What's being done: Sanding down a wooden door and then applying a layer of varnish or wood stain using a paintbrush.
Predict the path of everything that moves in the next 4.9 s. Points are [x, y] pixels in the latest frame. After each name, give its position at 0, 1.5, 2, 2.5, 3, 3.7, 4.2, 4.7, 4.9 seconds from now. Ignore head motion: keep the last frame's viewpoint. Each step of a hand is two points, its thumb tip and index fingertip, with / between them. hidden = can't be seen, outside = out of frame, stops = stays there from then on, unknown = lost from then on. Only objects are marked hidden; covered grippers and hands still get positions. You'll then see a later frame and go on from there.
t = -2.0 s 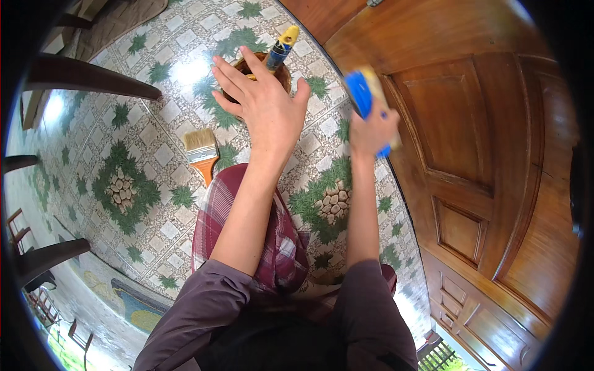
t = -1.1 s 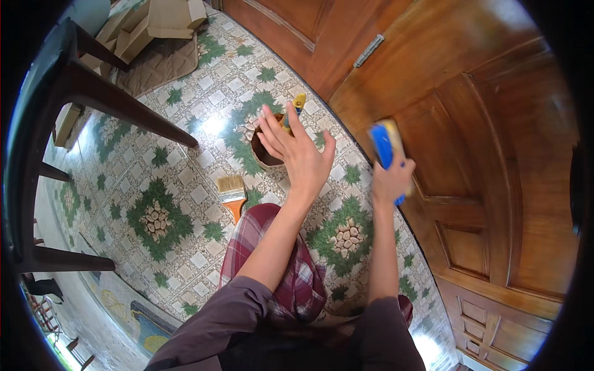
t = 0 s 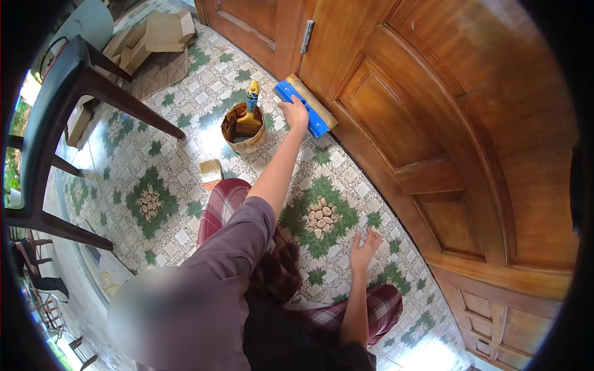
blue sanding block: [306, 106] [320, 130] [355, 150] [404, 152] [393, 157] [385, 161] [358, 168] [315, 205] [312, 213]
left hand: [292, 95]/[288, 102] [311, 115]/[307, 122] [357, 139]/[342, 130] [400, 164]/[398, 144] [382, 167]/[385, 147] [374, 166]/[381, 149] [355, 170]/[358, 155] [285, 202]/[305, 164] [278, 213]/[304, 177]
right hand: [358, 235]/[369, 228] [352, 232]/[357, 228] [348, 228]/[349, 227] [346, 227]/[348, 226] [352, 224]/[351, 224] [345, 224]/[347, 224] [347, 223]/[348, 222] [352, 222]/[353, 220] [348, 223]/[349, 224]

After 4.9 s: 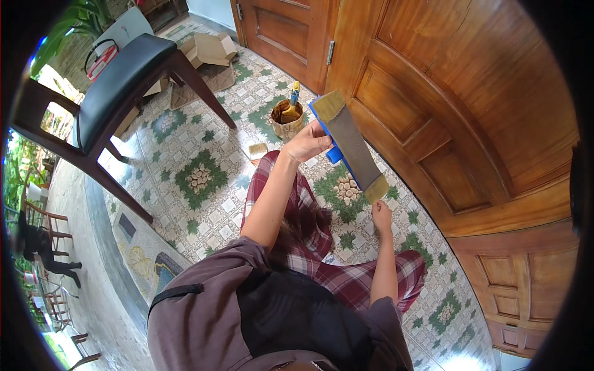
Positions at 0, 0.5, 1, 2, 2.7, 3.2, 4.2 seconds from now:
blue sanding block: [348, 146] [348, 161] [363, 191] [432, 166] [425, 177] [411, 185] [427, 213]
left hand: [328, 142]/[341, 126] [329, 155]/[342, 140] [347, 183]/[360, 177] [352, 170]/[354, 170] [350, 170]/[354, 171] [350, 169]/[355, 171] [335, 157]/[343, 160]
right hand: [373, 202]/[374, 205] [371, 195]/[366, 198] [378, 203]/[356, 206] [428, 166]/[436, 172] [423, 174]/[435, 180] [409, 183]/[419, 188] [424, 209]/[434, 215]

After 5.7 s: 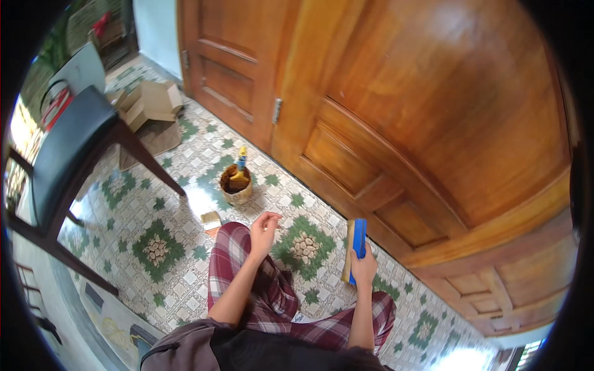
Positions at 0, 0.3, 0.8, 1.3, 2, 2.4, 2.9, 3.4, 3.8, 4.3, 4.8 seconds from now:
blue sanding block: [355, 249] [338, 211] [331, 107] [332, 129] [297, 70] [284, 70] [274, 96] [287, 39] [295, 140] [331, 224] [332, 233]
left hand: [275, 217]/[279, 217] [180, 245]/[174, 239] [179, 259]/[163, 255] [182, 262]/[164, 258] [181, 263]/[164, 260] [182, 262]/[164, 257] [183, 261]/[165, 257] [183, 260]/[166, 256] [183, 259]/[165, 254] [159, 222]/[137, 211] [77, 196]/[61, 163]
right hand: [352, 252]/[362, 243] [340, 220]/[350, 203] [325, 104]/[339, 111] [321, 130]/[333, 136] [303, 93]/[298, 67] [297, 84]/[283, 61] [275, 95]/[270, 84] [293, 44]/[287, 31] [300, 154]/[302, 135] [335, 219]/[331, 217] [336, 228]/[333, 226]

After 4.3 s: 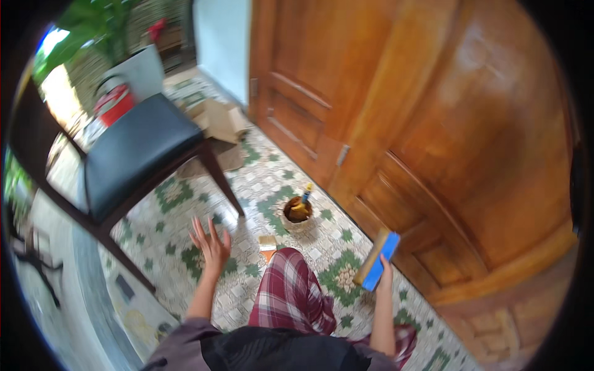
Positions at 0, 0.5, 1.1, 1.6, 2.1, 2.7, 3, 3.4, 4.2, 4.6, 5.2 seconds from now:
blue sanding block: [378, 260] [376, 269] [368, 263] [354, 261] [350, 260] [352, 263] [321, 240] [268, 180] [396, 320] [400, 330] outside
dark wooden chair with black seat: [139, 156] [141, 147] [105, 152] [98, 146] [98, 145] [107, 134] stops
clean orange-handled paintbrush: [268, 248] [268, 248] [268, 248] [268, 248] [268, 248] [268, 248] [268, 248] [268, 248] [268, 248] [249, 223] [199, 167]
left hand: [224, 232]/[208, 219] [145, 190]/[136, 155] [83, 195]/[76, 176] [115, 161]/[93, 152] [129, 151]/[104, 141] [150, 166]/[129, 155] [188, 247]/[173, 237] [185, 249]/[173, 240] [253, 254]/[256, 241] [255, 239]/[257, 236] unknown
right hand: [383, 256]/[378, 253] [381, 264]/[377, 262] [375, 261]/[374, 260] [363, 259]/[363, 258] [359, 256]/[361, 253] [360, 259]/[362, 256] [330, 243]/[335, 239] [282, 195]/[291, 189] [411, 326]/[416, 323] [416, 341]/[423, 338] outside

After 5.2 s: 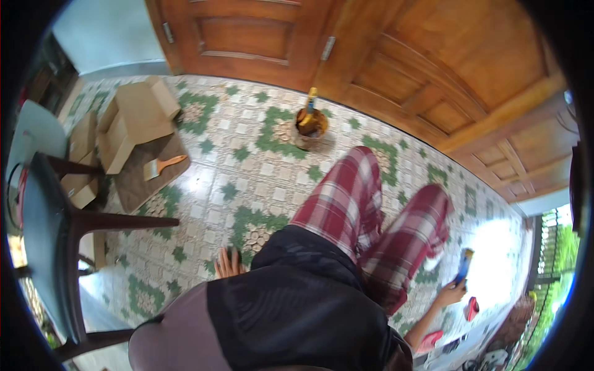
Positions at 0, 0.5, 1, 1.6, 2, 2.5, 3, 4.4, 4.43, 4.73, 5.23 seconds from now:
blue sanding block: [463, 271] [396, 311] [396, 306] [428, 257] [378, 160] stops
small varnish bucket: [311, 128] [311, 128] [311, 128] [311, 128] [311, 128] [303, 129] [289, 118] [289, 108] stops
yellow and blue handled paintbrush: [310, 109] [310, 109] [310, 109] [310, 109] [310, 109] [310, 109] [310, 109] [305, 93] [306, 92] [318, 89] [316, 94]
varnish-stained orange paintbrush: hidden hidden hidden [297, 124] [297, 124] [297, 124] [297, 124] [279, 102] [279, 100] [277, 91] [276, 96]
right hand: [456, 281]/[469, 275] [432, 313]/[442, 310] [423, 314]/[434, 314] [419, 271]/[431, 269] [374, 170]/[385, 161] [345, 234]/[361, 231] [403, 209]/[399, 210] [319, 86]/[317, 88] [321, 85]/[318, 87] [349, 87]/[338, 90] [347, 96]/[337, 98]

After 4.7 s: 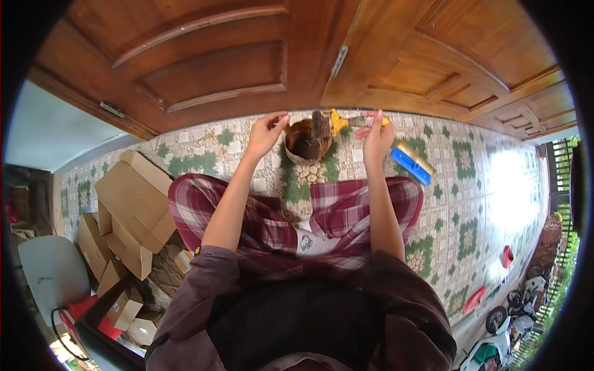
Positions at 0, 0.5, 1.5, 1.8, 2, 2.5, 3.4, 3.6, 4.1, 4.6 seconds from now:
yellow and blue handled paintbrush: [343, 122] [340, 128] [338, 143] [335, 141] [333, 143] [330, 147] [341, 145] [340, 144] [334, 143] [344, 141]
left hand: [288, 118]/[285, 115] [282, 132]/[281, 131] [275, 132]/[275, 131] [274, 128]/[275, 125] [274, 128]/[276, 125] [282, 132]/[282, 129] [284, 127]/[285, 124] [287, 130]/[287, 126] [288, 131]/[288, 128] [282, 128]/[281, 126]
right hand: [381, 113]/[367, 116] [381, 124]/[366, 126] [368, 143]/[360, 140] [368, 141]/[361, 141] [363, 141]/[354, 142] [353, 145]/[346, 145] [381, 133]/[367, 139] [378, 136]/[364, 139] [362, 140]/[352, 140] [369, 141]/[357, 141]

